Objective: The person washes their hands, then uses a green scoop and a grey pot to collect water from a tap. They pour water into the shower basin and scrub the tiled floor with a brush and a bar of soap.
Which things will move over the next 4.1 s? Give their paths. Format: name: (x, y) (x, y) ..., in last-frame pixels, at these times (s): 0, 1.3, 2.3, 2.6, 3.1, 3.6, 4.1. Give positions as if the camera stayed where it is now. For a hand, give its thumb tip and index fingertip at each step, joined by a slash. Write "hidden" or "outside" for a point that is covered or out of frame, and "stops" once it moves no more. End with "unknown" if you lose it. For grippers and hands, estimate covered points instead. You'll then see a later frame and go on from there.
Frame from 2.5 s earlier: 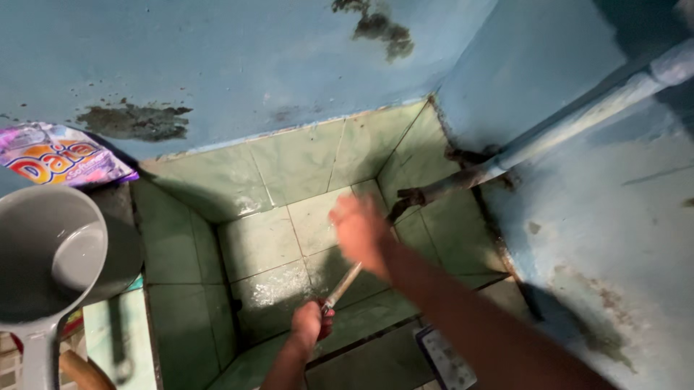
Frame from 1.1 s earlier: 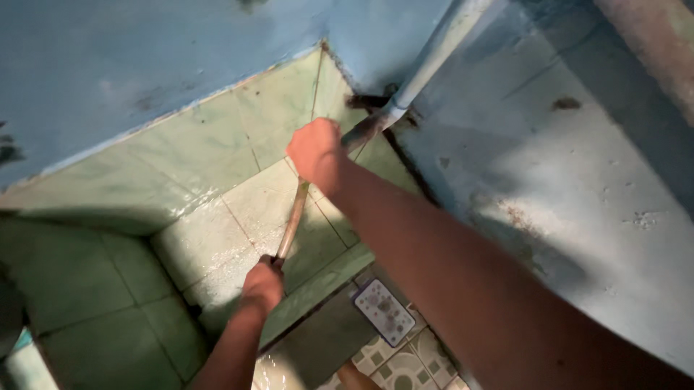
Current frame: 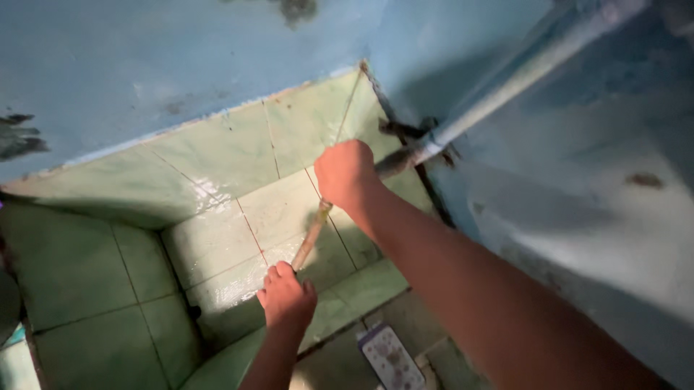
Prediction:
short tan hose: (309, 241) (306, 237) (311, 238) (311, 240) (315, 233) (304, 254) (311, 254)
left hand: (306, 284)/(288, 276) (301, 261)/(292, 263) (307, 260)/(302, 263) (303, 266)/(294, 269) (294, 291)/(279, 275) (283, 298)/(276, 293) (289, 303)/(280, 296)
right hand: (335, 184)/(340, 183) (328, 185)/(331, 184) (334, 184)/(338, 184) (316, 175)/(338, 192) (284, 299)/(295, 254) (375, 356)/(344, 296) outside/(365, 308)

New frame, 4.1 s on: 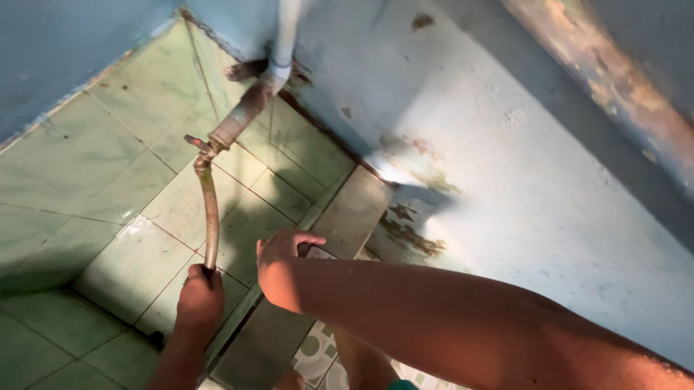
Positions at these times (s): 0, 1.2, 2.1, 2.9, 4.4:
short tan hose: (210, 219) (207, 250) hidden hidden hidden
phone in purple patterned case: (317, 253) (121, 250) (197, 245) (211, 233) (160, 247)
left hand: (216, 272)/(206, 271) (142, 245)/(113, 244) (210, 248)/(194, 250) (225, 236)/(206, 242) (180, 253)/(143, 255)
right hand: (313, 297)/(273, 235) (84, 238)/(102, 216) (178, 212)/(197, 203) (231, 182)/(232, 158) (205, 198)/(199, 173)

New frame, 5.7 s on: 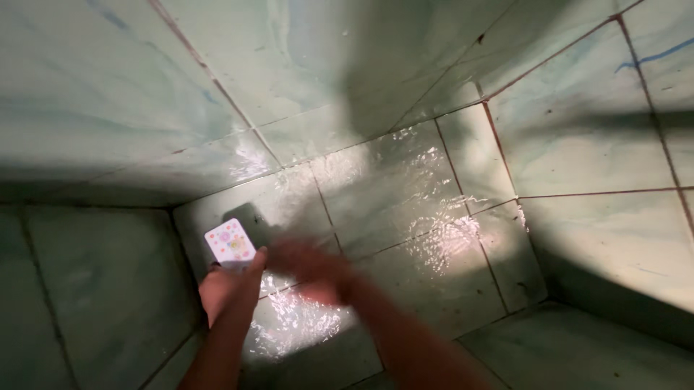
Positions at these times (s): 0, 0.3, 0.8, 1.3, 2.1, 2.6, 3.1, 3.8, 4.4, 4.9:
phone in purple patterned case: (231, 245) (249, 245) (276, 253) (327, 275) (329, 266) (294, 264) (271, 246) (248, 290) (279, 296) (258, 307)
left hand: (264, 253)/(231, 277) (277, 260)/(233, 269) (300, 269)/(257, 270) (350, 296)/(306, 279) (355, 288)/(309, 270) (325, 282)/(280, 281) (308, 261)/(265, 271) (280, 305)/(228, 300) (303, 317)/(256, 302) (285, 323)/(236, 319)
right hand: (307, 262)/(287, 240) (372, 225)/(377, 196) (385, 229)/(398, 215) (415, 253)/(444, 234) (316, 279)/(308, 258) (331, 230)/(327, 195) (329, 235)/(325, 202) (301, 359)/(286, 320) (276, 372)/(261, 351) (376, 236)/(379, 195)

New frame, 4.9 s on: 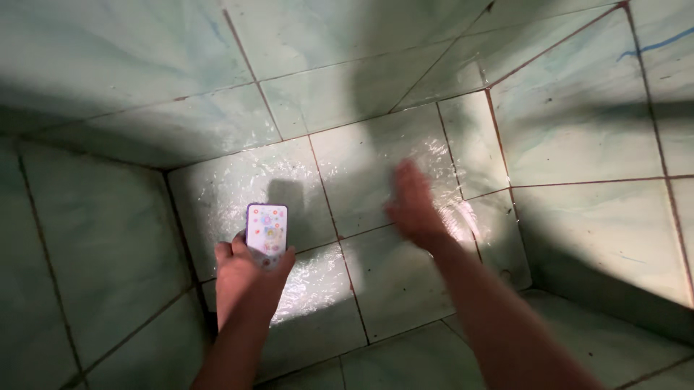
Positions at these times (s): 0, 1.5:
phone in purple patterned case: (267, 233) (325, 251)
left hand: (290, 254)/(242, 240) (366, 268)/(293, 265)
right hand: (387, 207)/(401, 167) (336, 282)/(353, 225)

